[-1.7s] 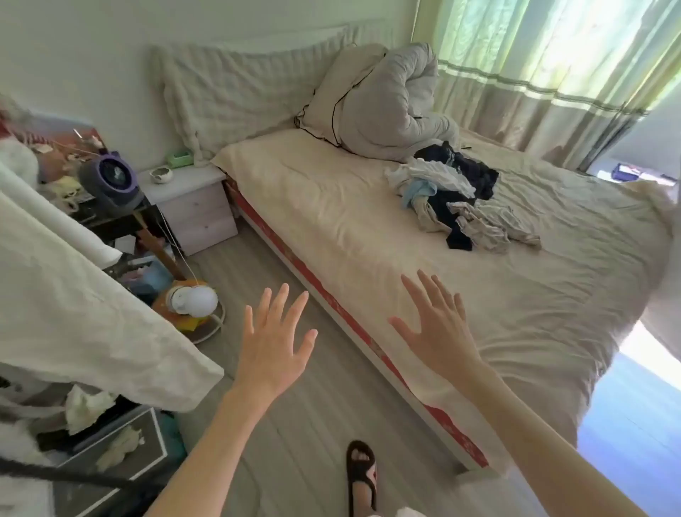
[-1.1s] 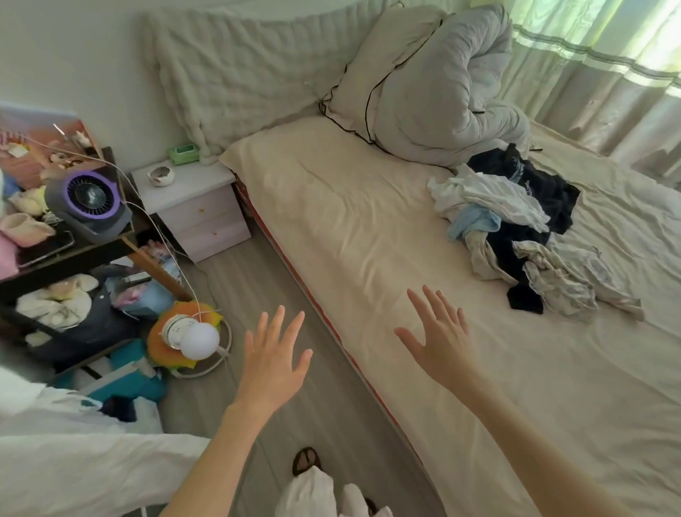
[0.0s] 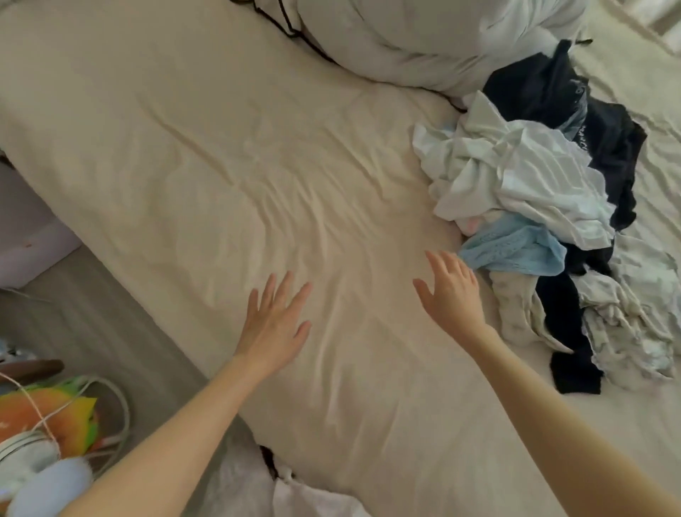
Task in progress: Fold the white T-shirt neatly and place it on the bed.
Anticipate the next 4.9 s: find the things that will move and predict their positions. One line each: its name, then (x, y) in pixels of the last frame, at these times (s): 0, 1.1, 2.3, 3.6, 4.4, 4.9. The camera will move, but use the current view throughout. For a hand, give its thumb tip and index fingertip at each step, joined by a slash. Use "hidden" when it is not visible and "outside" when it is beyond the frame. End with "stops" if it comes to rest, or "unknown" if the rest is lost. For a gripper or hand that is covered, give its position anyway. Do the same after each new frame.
white T-shirt with three bears: (527, 181) (500, 202) (449, 219) (446, 224) (369, 122) outside
left hand: (308, 317)/(307, 276) (395, 236)/(405, 245) (367, 268)/(361, 250) (576, 60)/outside unknown
right hand: (417, 277)/(430, 248) (401, 265)/(396, 254) (419, 280)/(414, 268) outside unknown

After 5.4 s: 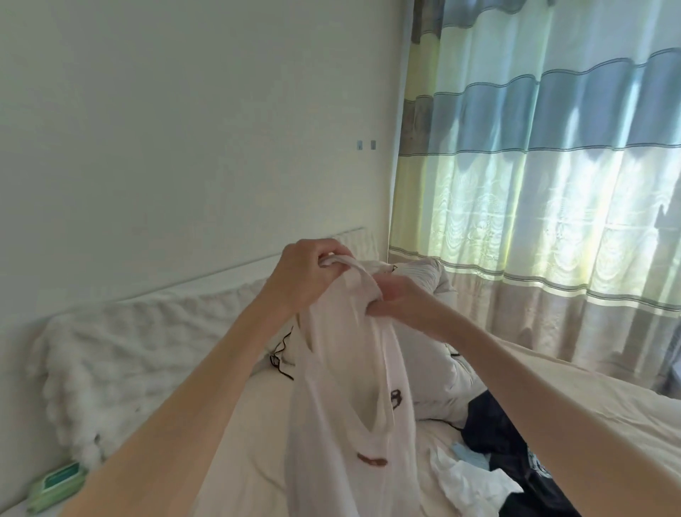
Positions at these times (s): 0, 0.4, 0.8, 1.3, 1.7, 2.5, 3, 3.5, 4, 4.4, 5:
white T-shirt with three bears: (351, 410) (352, 427) (360, 472) (368, 500) outside outside outside outside outside outside outside
left hand: (345, 261)/(352, 260) (312, 337)/(310, 331) (268, 347)/(276, 342) (284, 368)/(279, 381) (281, 398)/(270, 417) outside outside (300, 485)/(293, 491) outside outside outside
right hand: (365, 311)/(350, 295) (401, 275)/(395, 276) (446, 302)/(436, 297) (458, 358)/(480, 379) (451, 397)/(440, 414) outside outside (433, 458)/(433, 469) outside outside outside

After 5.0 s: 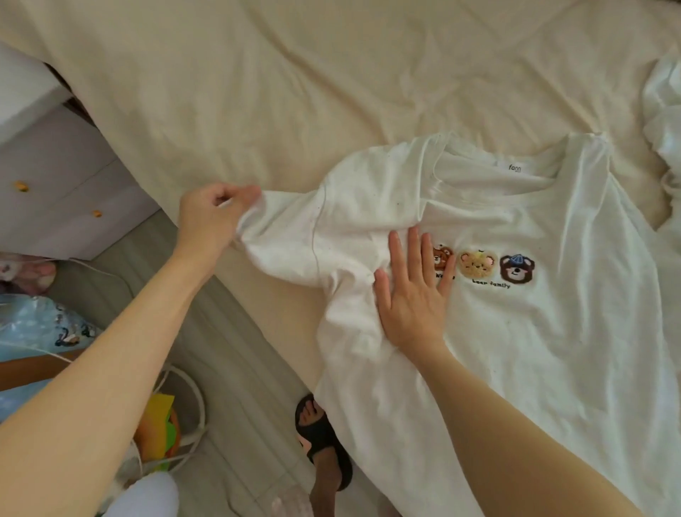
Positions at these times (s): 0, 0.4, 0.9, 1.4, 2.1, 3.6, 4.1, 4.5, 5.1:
white T-shirt with three bears: (490, 346) (487, 341) (473, 339) (474, 335) (477, 326) (471, 340) (461, 355) (456, 348) (412, 329)
left hand: (253, 183)/(255, 196) (192, 181)/(229, 194) (197, 226)/(201, 219) (201, 285)/(211, 285) (322, 157)/(324, 162) (257, 286)/(258, 295) (184, 286)/(179, 294) (222, 290)/(234, 301) (159, 280)/(152, 263)
right hand: (382, 269)/(399, 231) (383, 268)/(400, 231) (382, 267)/(400, 230) (383, 268)/(400, 231) (418, 207)/(434, 196) (319, 305)/(344, 245) (350, 306)/(356, 258) (261, 182)/(278, 157) (252, 104)/(263, 108)

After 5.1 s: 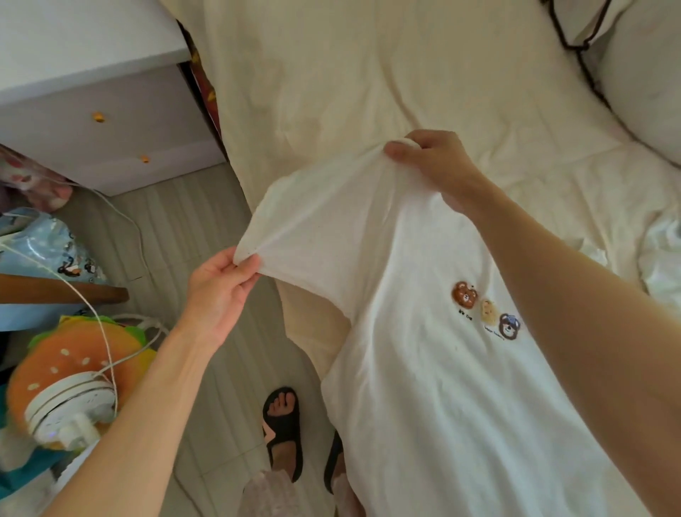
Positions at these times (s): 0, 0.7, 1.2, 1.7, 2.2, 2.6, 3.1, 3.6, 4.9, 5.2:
white T-shirt with three bears: (468, 368) (473, 390) (481, 400) (522, 405) (543, 404) (527, 404) (505, 390) (512, 424) outside outside
left hand: (257, 262)/(258, 246) (365, 366)/(358, 332) (487, 392)/(499, 354) (592, 385)/(587, 363) (644, 409)/(654, 372) (615, 469)/(624, 433) outside outside outside outside
right hand: (387, 150)/(397, 159) (436, 339)/(443, 305) (633, 408)/(652, 390) outside outside outside outside outside outside outside

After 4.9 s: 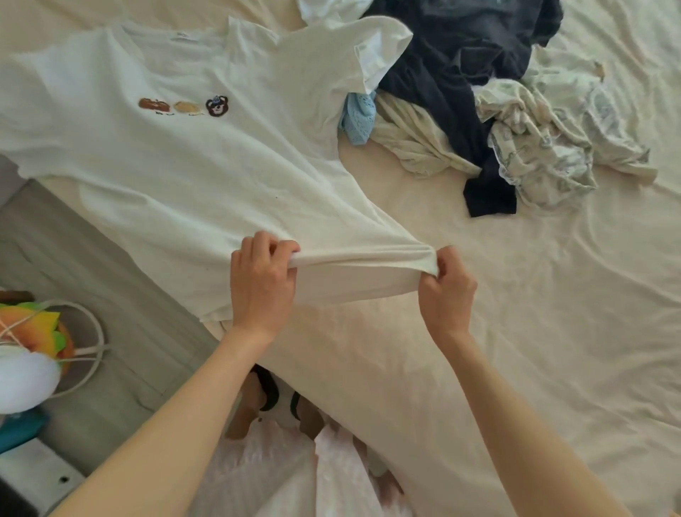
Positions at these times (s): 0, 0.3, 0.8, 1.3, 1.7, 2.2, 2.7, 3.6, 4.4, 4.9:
white T-shirt with three bears: (229, 176) (227, 183) (236, 183) (228, 184) (243, 186) (262, 190) (245, 187) (244, 193) (237, 184) (238, 182)
left hand: (278, 267)/(288, 251) (297, 282)/(314, 266) (317, 265)/(334, 252) (269, 305)/(286, 271) (208, 330)/(206, 304) (198, 318)/(202, 309) (145, 342)/(149, 342) (103, 383)/(101, 367) (61, 351)/(66, 337) (73, 330)/(69, 317)
right hand: (436, 278)/(433, 274) (433, 295)/(426, 269) (452, 267)/(444, 242) (429, 288)/(431, 253) (309, 316)/(304, 278) (284, 300)/(283, 265) (322, 299)/(297, 256) (422, 289)/(423, 277) (443, 277)/(432, 255) (431, 273)/(432, 264)

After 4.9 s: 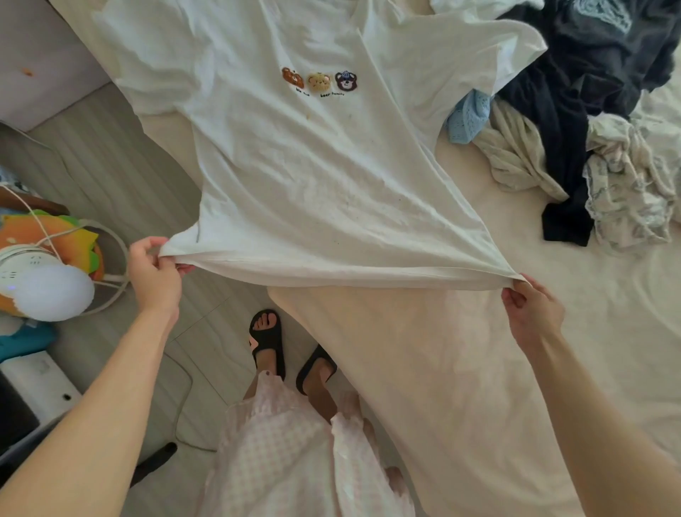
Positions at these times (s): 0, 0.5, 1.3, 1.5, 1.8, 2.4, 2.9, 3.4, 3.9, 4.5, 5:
white T-shirt with three bears: (325, 149) (323, 149) (337, 177) (335, 179) (346, 193) (346, 193) (344, 189) (332, 146) (332, 139) (329, 121) (321, 121)
left hand: (164, 254)/(166, 240) (146, 264)/(149, 251) (42, 279)/(80, 254) (70, 315)/(101, 290) (171, 353)/(190, 344) (187, 135)/(200, 139) (232, 27)/(222, 15) outside outside (147, 21)/(141, 45) (177, 119)/(182, 120)
right hand: (513, 283)/(517, 274) (516, 287)/(524, 268) (632, 249)/(612, 225) (634, 283)/(609, 259) (548, 320)/(530, 300) (457, 121)/(452, 115) (387, 25)/(395, 14) outside outside (285, 88)/(292, 64) (239, 122)/(247, 93)

